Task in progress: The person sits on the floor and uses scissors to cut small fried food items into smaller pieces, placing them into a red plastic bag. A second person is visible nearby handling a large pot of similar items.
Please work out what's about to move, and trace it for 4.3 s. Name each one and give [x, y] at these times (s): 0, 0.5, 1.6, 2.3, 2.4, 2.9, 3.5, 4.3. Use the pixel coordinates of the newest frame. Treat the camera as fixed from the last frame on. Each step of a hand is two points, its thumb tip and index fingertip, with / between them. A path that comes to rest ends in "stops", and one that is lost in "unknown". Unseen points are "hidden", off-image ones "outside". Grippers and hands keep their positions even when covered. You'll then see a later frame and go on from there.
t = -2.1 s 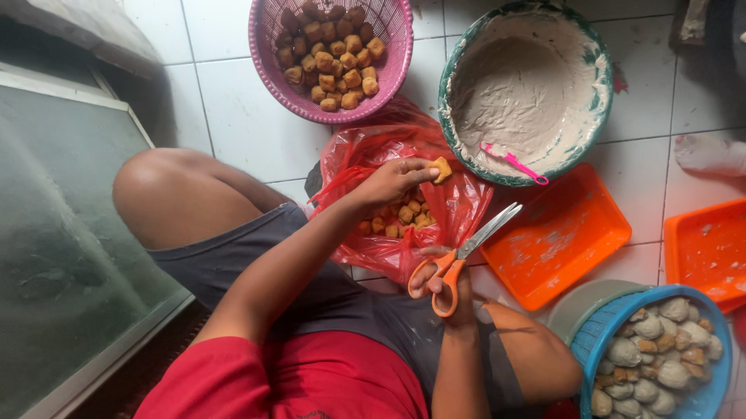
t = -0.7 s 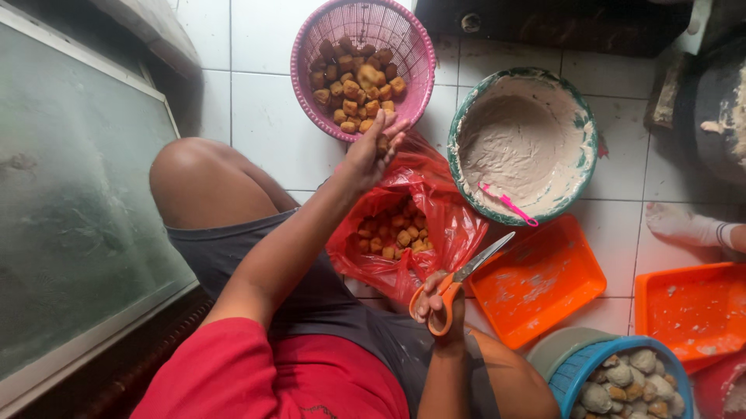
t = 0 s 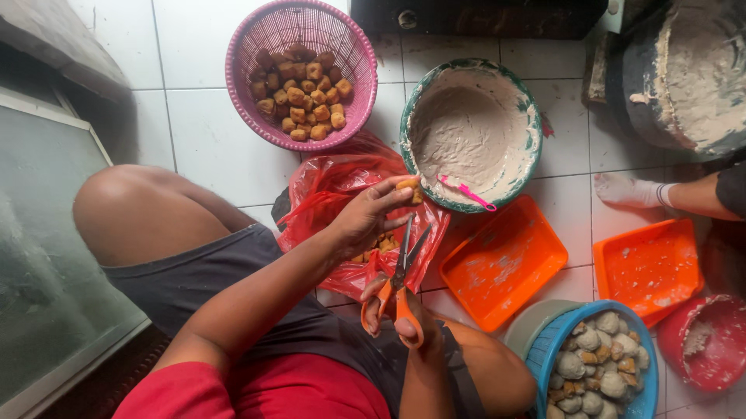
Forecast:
orange-handled scissors: [397, 283] [404, 284] [417, 273] [431, 254] [440, 255] [510, 180] [480, 221] [500, 257]
fried tofu cube: [409, 190] [424, 233] hidden hidden hidden hidden hidden hidden
fried tofu cube: hidden hidden hidden hidden hidden hidden [430, 112] [486, 148]
left hand: [407, 193]/[419, 182] [422, 242]/[426, 222] [373, 249]/[359, 229] [380, 267]/[377, 259] [376, 260]/[369, 253] [376, 241]/[383, 224] [421, 121]/[433, 98] [484, 153]/[494, 117]
right hand: [410, 329]/[366, 296] [408, 333]/[370, 293] [401, 297]/[391, 286] [406, 270]/[402, 268] [413, 271]/[413, 264] [493, 196]/[509, 183] [464, 237]/[437, 215] [535, 322]/[445, 265]

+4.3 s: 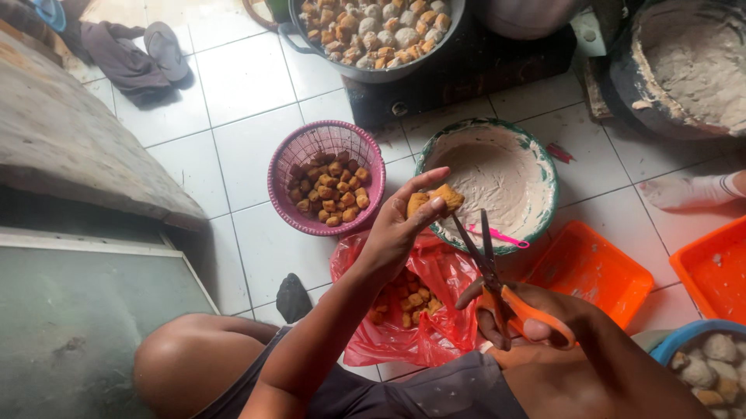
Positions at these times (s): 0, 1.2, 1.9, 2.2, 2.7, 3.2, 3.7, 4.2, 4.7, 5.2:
orange-handled scissors: [493, 285] [485, 253] [457, 294] [458, 295] [461, 292] [451, 284] [447, 282] [488, 251] [519, 252] [506, 237]
fried tofu cube: [418, 205] hidden [413, 214] [396, 209] [400, 215] [424, 245] [413, 246] [306, 209] hidden hidden
left hand: [441, 203]/[446, 174] [337, 193]/[352, 196] [406, 217]/[414, 203] [390, 217]/[397, 205] [391, 219]/[396, 205] [423, 251]/[422, 239] [401, 249]/[420, 228] [317, 220]/[289, 200] [416, 323]/[417, 301] [426, 355]/[427, 330]
right hand: [532, 336]/[457, 306] [479, 285]/[471, 279] [492, 331]/[438, 322] [492, 334]/[441, 326] [496, 330]/[444, 326] [446, 289]/[444, 312] [448, 310]/[441, 310] [468, 275]/[469, 273] [494, 274]/[493, 268] [486, 261]/[482, 257]

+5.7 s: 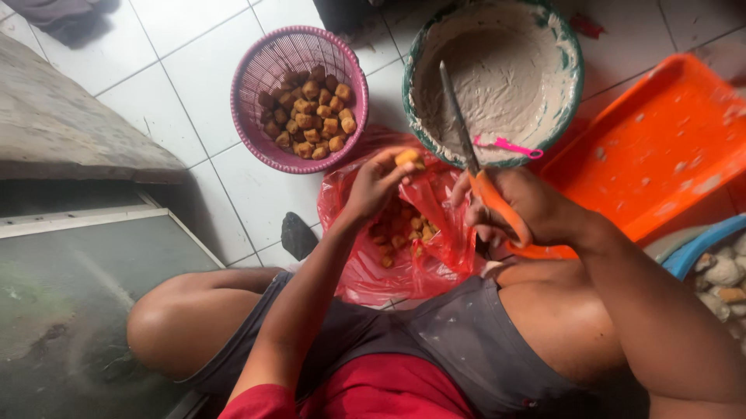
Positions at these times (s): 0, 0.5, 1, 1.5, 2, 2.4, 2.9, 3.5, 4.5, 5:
orange-handled scissors: [476, 172] [458, 233] [449, 215] [452, 211] [468, 176] [466, 167] [463, 189] [450, 234] [444, 210] [471, 184]
fried tofu cube: [408, 159] [393, 144] [411, 170] [404, 161] [332, 141] hidden hidden hidden hidden hidden
fried tofu cube: hidden hidden hidden [387, 201] [385, 178] [385, 162] [384, 145] [402, 165] [395, 163] [249, 152]
left hand: [410, 170]/[414, 156] [384, 153]/[397, 133] [411, 181]/[415, 167] [392, 173]/[407, 134] [324, 137]/[331, 128] [429, 176]/[441, 154] [378, 152]/[389, 141] [402, 172]/[414, 160] [385, 165]/[393, 155] [320, 179]/[300, 157]
right hand: [469, 204]/[459, 202] [498, 287]/[448, 270] [454, 260]/[460, 250] [449, 258]/[456, 247] [456, 210]/[462, 207] [444, 197]/[451, 196] [450, 235]/[439, 217] [488, 287]/[440, 272] [450, 250]/[450, 244] [461, 225]/[463, 221]

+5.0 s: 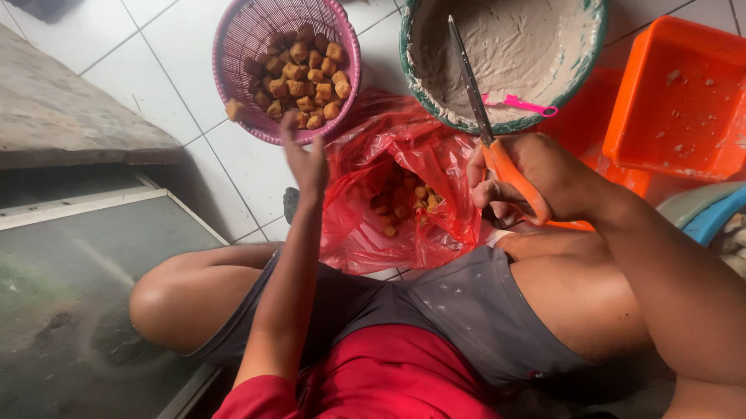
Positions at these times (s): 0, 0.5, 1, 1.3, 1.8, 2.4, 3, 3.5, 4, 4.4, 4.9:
orange-handled scissors: [490, 142] [497, 150] [504, 143] [487, 138] [457, 139] [459, 190] [454, 202] [465, 192] [484, 164] [490, 153] [408, 201]
fried tofu cube: hidden hidden hidden hidden hidden [366, 66] [376, 67] [424, 111] [435, 111] hidden hidden
fried tofu cube: hidden hidden hidden hidden hidden hidden [357, 104] [393, 142] [406, 133] [348, 77] [380, 77]
left hand: [316, 137]/[292, 113] [406, 186]/[412, 177] [402, 217]/[409, 203] [382, 228]/[391, 209] [410, 148]/[420, 156] [357, 62]/[392, 34] [370, 83]/[391, 61] [421, 131]/[432, 137] [433, 131]/[438, 126] [332, 69]/[349, 58] [368, 77]/[392, 53]
right hand: [478, 191]/[479, 186] [477, 193]/[484, 189] [485, 183]/[495, 185] [465, 194]/[477, 184] [449, 201]/[446, 147] [500, 265]/[427, 209] [505, 268]/[423, 223] [507, 255]/[444, 216] [481, 212]/[473, 192] [480, 193]/[476, 181] [447, 245]/[386, 225]

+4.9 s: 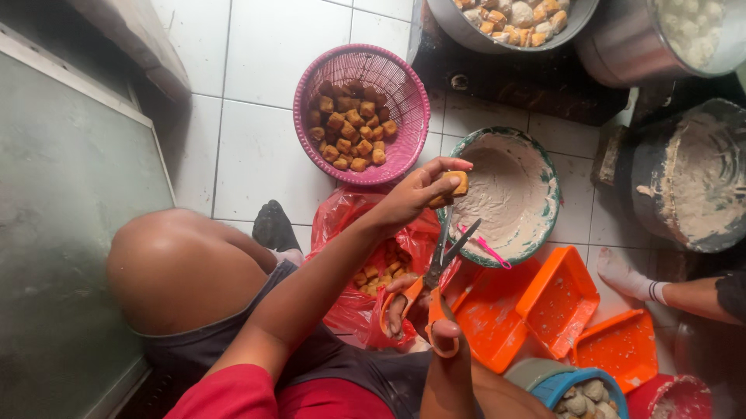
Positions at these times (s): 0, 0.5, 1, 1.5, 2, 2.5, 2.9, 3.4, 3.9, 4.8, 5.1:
orange-handled scissors: [431, 279] [455, 287] [443, 286] [445, 271] [470, 273] [465, 288] [457, 294] [461, 301] [451, 287] [476, 295] [450, 289]
fried tofu cube: [456, 183] [478, 237] [476, 242] [462, 219] hidden hidden hidden hidden hidden hidden hidden
fried tofu cube: [438, 200] [450, 229] [448, 235] [435, 210] [455, 209] [475, 208] [483, 218] [494, 262] [485, 250] hidden hidden
left hand: [454, 179]/[469, 173] [476, 244]/[477, 235] [475, 265]/[485, 240] [450, 216]/[468, 212] [469, 240]/[482, 233] [464, 212]/[470, 203] [473, 221]/[481, 209] [486, 267]/[494, 260] [486, 267]/[493, 248] [383, 287]/[386, 269] [361, 295]/[360, 287]
right hand: [461, 331]/[389, 286] [471, 339]/[413, 291] [418, 302]/[416, 287] [429, 291]/[414, 282] [456, 263]/[452, 264] [467, 317]/[439, 294] [472, 336]/[416, 308] [461, 310]/[436, 308] [426, 306]/[426, 292] [440, 307]/[462, 282] [431, 309]/[444, 283]

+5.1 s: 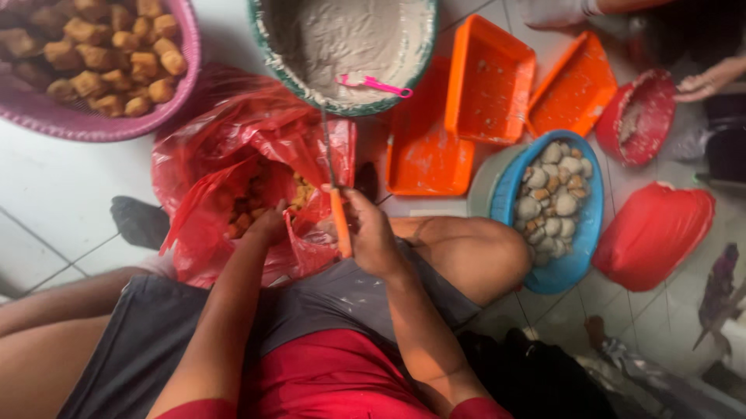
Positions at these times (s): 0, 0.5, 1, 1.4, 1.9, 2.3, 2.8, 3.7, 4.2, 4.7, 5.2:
orange-handled scissors: [335, 190] [328, 173] [351, 139] [312, 238] [309, 239] [308, 236] [326, 217] [295, 173] [281, 220] [306, 218] [284, 191]
fried tofu cube: hidden [268, 159] [319, 164] [240, 111] [281, 150] [253, 136] [312, 175] [126, 36] hidden hidden hidden
fried tofu cube: hidden hidden [288, 173] [272, 173] [248, 173] [224, 165] [279, 190] [249, 129] [232, 96] [280, 143] [238, 111]
left hand: [296, 220]/[290, 212] [281, 165]/[285, 158] [323, 181]/[321, 162] [212, 117]/[252, 112] [264, 155]/[288, 151] [238, 149]/[263, 145] [311, 188]/[314, 177] [169, 57]/[179, 41] [222, 111]/[229, 77] [273, 159]/[261, 92] [234, 123]/[224, 82]
right hand: [327, 225]/[326, 187] [315, 200]/[324, 172] [331, 171]/[343, 136] [358, 299]/[289, 252] [356, 290]/[283, 246] [348, 290]/[290, 252] [319, 260]/[304, 235] [292, 198]/[280, 189] [320, 248]/[252, 243] [359, 250]/[274, 241] [283, 222]/[271, 214]

